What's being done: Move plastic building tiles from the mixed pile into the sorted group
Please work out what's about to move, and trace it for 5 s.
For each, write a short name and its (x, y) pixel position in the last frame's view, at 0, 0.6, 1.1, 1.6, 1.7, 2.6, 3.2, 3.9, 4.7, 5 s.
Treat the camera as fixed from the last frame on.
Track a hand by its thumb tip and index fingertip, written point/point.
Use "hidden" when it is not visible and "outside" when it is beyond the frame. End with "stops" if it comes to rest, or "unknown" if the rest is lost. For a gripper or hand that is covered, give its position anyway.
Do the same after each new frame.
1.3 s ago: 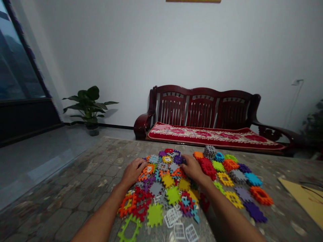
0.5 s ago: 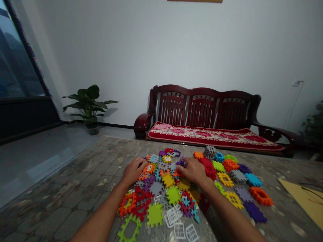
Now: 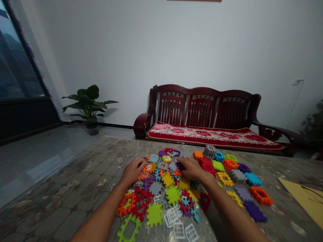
dark purple tile: (180, 165) (206, 156) (249, 161) (243, 165) (243, 165) (242, 166) stops
left hand: (146, 162)/(147, 166) (147, 162)/(147, 165) (147, 162)/(146, 164) (146, 163)/(145, 164) (146, 162)/(145, 164) (146, 162)/(145, 164) (147, 162)/(146, 164) (146, 162)/(146, 165) (147, 173)/(147, 168) (139, 170)/(142, 169)
right hand: (185, 173)/(176, 160) (208, 163)/(200, 150) (251, 167)/(242, 157) (248, 169)/(239, 162) (248, 169)/(239, 163) (244, 167)/(241, 163) (234, 160)/(230, 153) (169, 199)/(164, 185) (174, 194)/(167, 186) (176, 194)/(168, 189)

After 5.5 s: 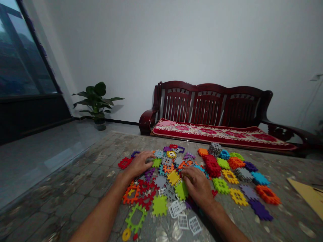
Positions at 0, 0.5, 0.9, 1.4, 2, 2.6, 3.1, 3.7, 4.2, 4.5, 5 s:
lime green solid tile: (157, 163) (157, 164) (157, 160) (153, 156) (153, 159) (153, 157) (154, 159) hidden hidden hidden hidden
left hand: (149, 163)/(154, 159) (155, 168)/(159, 163) (156, 161)/(157, 161) (153, 159)/(152, 160) (151, 157)/(153, 154) (151, 161)/(154, 153) (155, 159)/(157, 154) (164, 169)/(165, 170) (161, 166)/(159, 166) (160, 168)/(161, 164) (152, 157)/(155, 156)
right hand: (186, 177)/(180, 175) (187, 178)/(180, 177) (187, 179)/(180, 179) (186, 179)/(179, 178) (185, 179)/(179, 179) (187, 185)/(179, 182) (180, 189)/(175, 184) (187, 176)/(183, 174) stops

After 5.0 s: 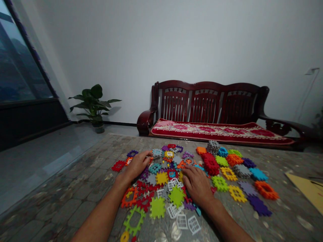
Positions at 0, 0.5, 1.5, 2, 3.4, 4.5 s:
gray lattice tile: hidden hidden (158, 155) (158, 155) (160, 156) (176, 172)
left hand: (149, 158)/(153, 157) (146, 157)/(151, 157) (144, 159)/(148, 157) (150, 158)/(152, 157) (155, 158)/(155, 156) (173, 170)/(175, 171)
right hand: (186, 176)/(181, 172) (185, 176)/(181, 172) (185, 176)/(181, 172) (186, 176)/(181, 172) (186, 176)/(181, 172) (181, 180)/(177, 161)

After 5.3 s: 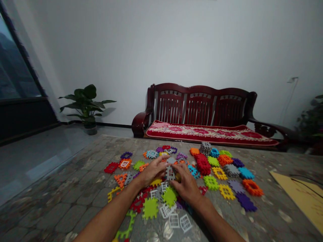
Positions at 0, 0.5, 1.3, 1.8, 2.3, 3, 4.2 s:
gray lattice tile: (170, 173) (171, 172) (208, 144) stops
yellow window tile: (164, 155) (164, 155) (164, 155) (164, 155) (164, 155) (160, 158) (151, 164)
left hand: (169, 167)/(170, 159) (167, 166)/(168, 157) (132, 157)/(132, 154) (132, 159)/(134, 155) (133, 160)/(136, 156) (135, 160)/(138, 156) (149, 168)/(154, 164)
right hand: (175, 182)/(169, 166) (176, 180)/(172, 165) (210, 146)/(212, 137) (209, 146)/(209, 136) unknown

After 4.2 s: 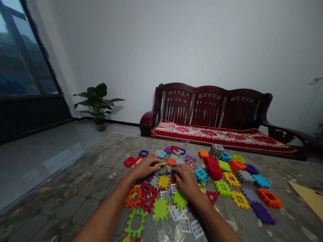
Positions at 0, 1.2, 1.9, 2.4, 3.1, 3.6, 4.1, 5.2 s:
left hand: (159, 168)/(163, 165) (152, 160)/(155, 155) (144, 158)/(145, 155) stops
right hand: (177, 175)/(171, 171) (176, 175)/(170, 172) (182, 170)/(178, 167) (177, 174)/(170, 172) (180, 172)/(174, 170) (190, 169)/(186, 161) (188, 166)/(182, 161) (188, 165)/(184, 163)

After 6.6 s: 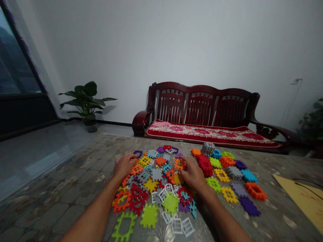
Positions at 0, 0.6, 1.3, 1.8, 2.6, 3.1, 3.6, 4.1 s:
orange lattice tile: (179, 164) (180, 165) (181, 165) (181, 165) (179, 167) (178, 166) (175, 171) (173, 171)
left hand: (135, 159)/(137, 157) (141, 157)/(143, 154) (140, 160)/(141, 156) stops
right hand: (183, 169)/(181, 156) (184, 172)/(181, 158) (185, 172)/(182, 157) (181, 169)/(183, 158) (182, 171)/(180, 163) (180, 171)/(180, 160) (182, 175)/(177, 162) (181, 177)/(174, 161)

